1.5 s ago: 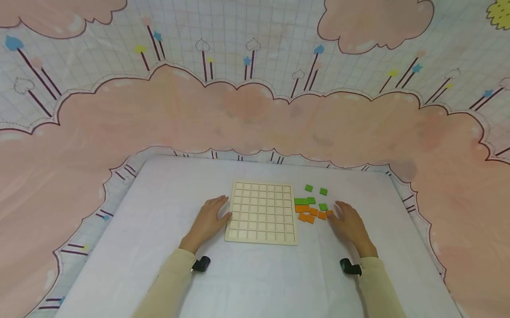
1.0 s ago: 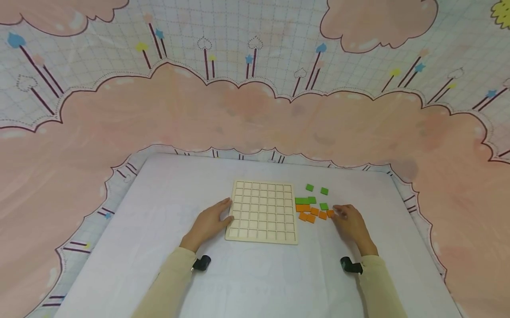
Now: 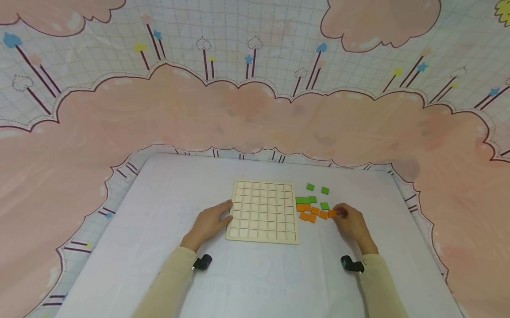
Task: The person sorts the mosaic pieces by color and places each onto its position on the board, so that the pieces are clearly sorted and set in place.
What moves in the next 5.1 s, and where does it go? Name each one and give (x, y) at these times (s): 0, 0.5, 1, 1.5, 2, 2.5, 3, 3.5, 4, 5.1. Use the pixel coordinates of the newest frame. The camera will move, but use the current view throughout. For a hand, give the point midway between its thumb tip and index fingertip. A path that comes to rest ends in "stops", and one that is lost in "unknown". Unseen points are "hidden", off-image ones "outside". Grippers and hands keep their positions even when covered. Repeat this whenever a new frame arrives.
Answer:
orange square mosaic tile: (332, 213) (332, 211) (324, 207) (313, 204) (299, 199) (287, 197) (275, 198) (260, 198) (248, 197) (239, 197)
right hand: (329, 212) (329, 209) (322, 206) (309, 203) (296, 197) (283, 195) (270, 197) (257, 196) (245, 194) (236, 195)

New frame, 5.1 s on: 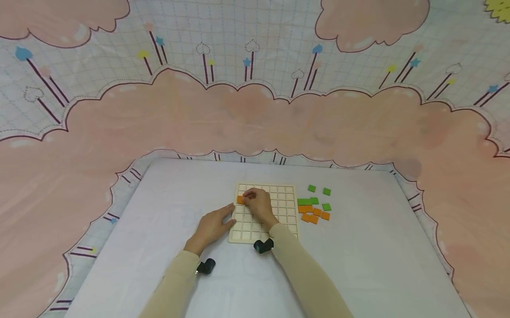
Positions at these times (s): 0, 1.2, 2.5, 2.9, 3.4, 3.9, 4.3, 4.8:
right hand: (237, 197) (237, 199) (242, 192) (247, 190) (263, 190) (276, 195) (287, 199) (301, 204)

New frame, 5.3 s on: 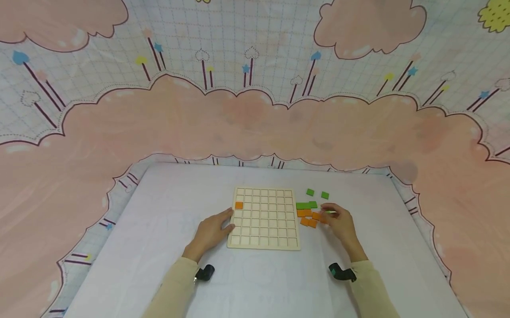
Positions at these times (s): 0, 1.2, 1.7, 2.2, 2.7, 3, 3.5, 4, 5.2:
orange square mosaic tile: hidden (324, 218) (325, 219) (325, 218) (318, 215) (312, 212) (298, 209) (287, 208) (261, 206)
right hand: (315, 209) (321, 219) (322, 220) (322, 217) (316, 212) (309, 209) (294, 207) (283, 205) (258, 204)

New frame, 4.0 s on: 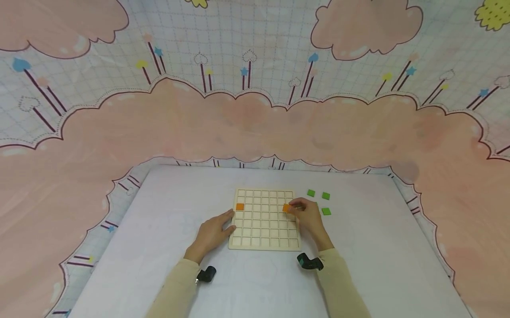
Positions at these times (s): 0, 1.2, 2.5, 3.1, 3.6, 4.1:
orange square mosaic tile: (287, 208) (262, 208) (250, 205) stops
right hand: (283, 206) (258, 205) (246, 203) stops

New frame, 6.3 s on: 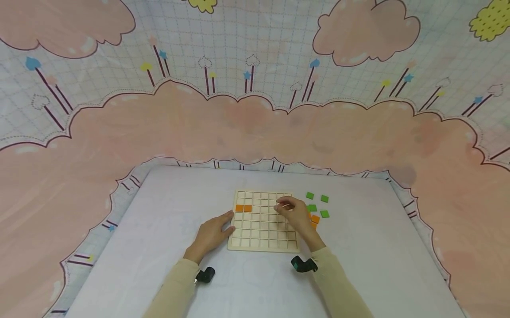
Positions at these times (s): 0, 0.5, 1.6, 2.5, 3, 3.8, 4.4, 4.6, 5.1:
orange square mosaic tile: (312, 226) (312, 226) (312, 226) (312, 226) (313, 226) (309, 222) (301, 218) (297, 216) (285, 213)
right hand: (270, 205) (282, 206) (305, 216) (309, 225) (310, 228) (309, 222) (299, 217) (295, 216) (283, 212)

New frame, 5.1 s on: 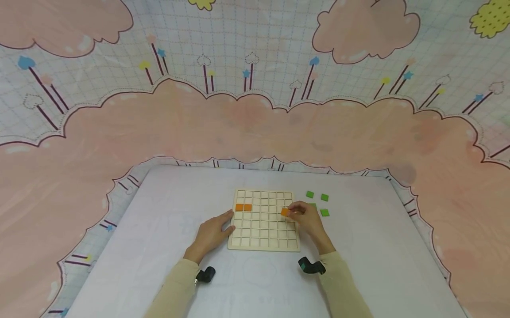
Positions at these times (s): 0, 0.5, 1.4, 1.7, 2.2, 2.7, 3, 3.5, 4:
orange square mosaic tile: (285, 212) (273, 209) (259, 206) stops
right hand: (283, 211) (270, 209) (255, 205) (255, 205) (253, 206) (254, 206) (256, 204) (262, 202) (276, 199)

